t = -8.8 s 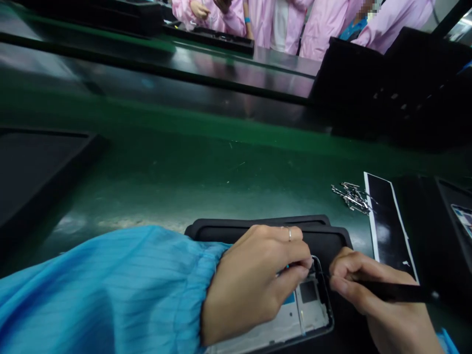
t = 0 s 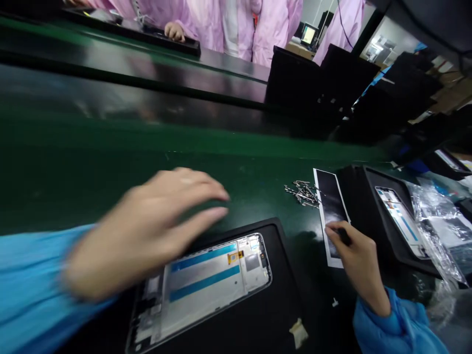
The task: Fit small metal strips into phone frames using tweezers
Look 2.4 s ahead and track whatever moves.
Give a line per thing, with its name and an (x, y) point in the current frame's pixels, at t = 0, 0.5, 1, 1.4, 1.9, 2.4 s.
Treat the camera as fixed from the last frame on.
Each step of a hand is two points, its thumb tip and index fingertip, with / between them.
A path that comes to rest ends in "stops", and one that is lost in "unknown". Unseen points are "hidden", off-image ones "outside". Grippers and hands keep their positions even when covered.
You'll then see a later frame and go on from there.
black tweezers: (342, 235) (337, 212) (337, 213) (343, 217) (363, 231) (379, 266)
small metal strip: hidden hidden (321, 206) (322, 201) (335, 214) (335, 235)
left hand: (239, 210)/(243, 205) (314, 207)/(309, 204) (310, 206)/(317, 210) (314, 191)/(319, 199) (338, 214)/(343, 219) (336, 227)/(342, 234)
right hand: (328, 229)/(326, 231) (326, 207)/(324, 209) (324, 210)/(320, 205) (326, 214)/(324, 219) (336, 219)/(327, 229) (342, 253)/(332, 253)

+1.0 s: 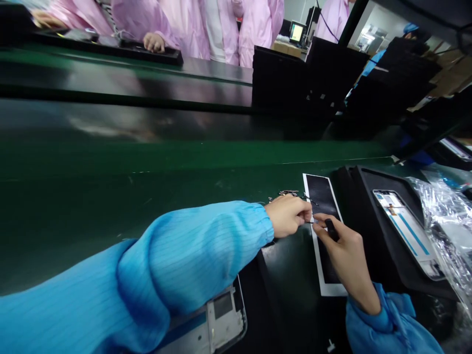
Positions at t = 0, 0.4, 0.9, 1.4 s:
black tweezers: (330, 228) (334, 236) (354, 266) (376, 328)
small metal strip: (310, 220) (309, 216) (318, 242) (315, 279)
left hand: (298, 221)/(306, 225) (300, 205)/(306, 214) (322, 241)/(327, 250) (315, 265)/(320, 284)
right hand: (314, 225)/(310, 218) (314, 232)/(314, 238) (319, 250)/(310, 261) (325, 304)/(312, 303)

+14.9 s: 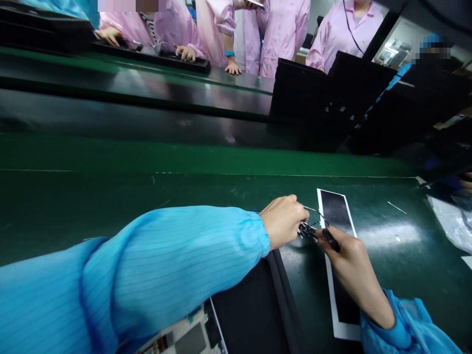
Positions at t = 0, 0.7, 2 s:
black tweezers: (329, 239) (364, 241) (364, 251)
small metal strip: (308, 230) (318, 224) (325, 230)
left hand: (299, 221)/(302, 230) (306, 219)/(312, 219) (329, 232)/(337, 229)
right hand: (318, 239)/(314, 242) (333, 229)/(332, 222) (331, 235)/(334, 218)

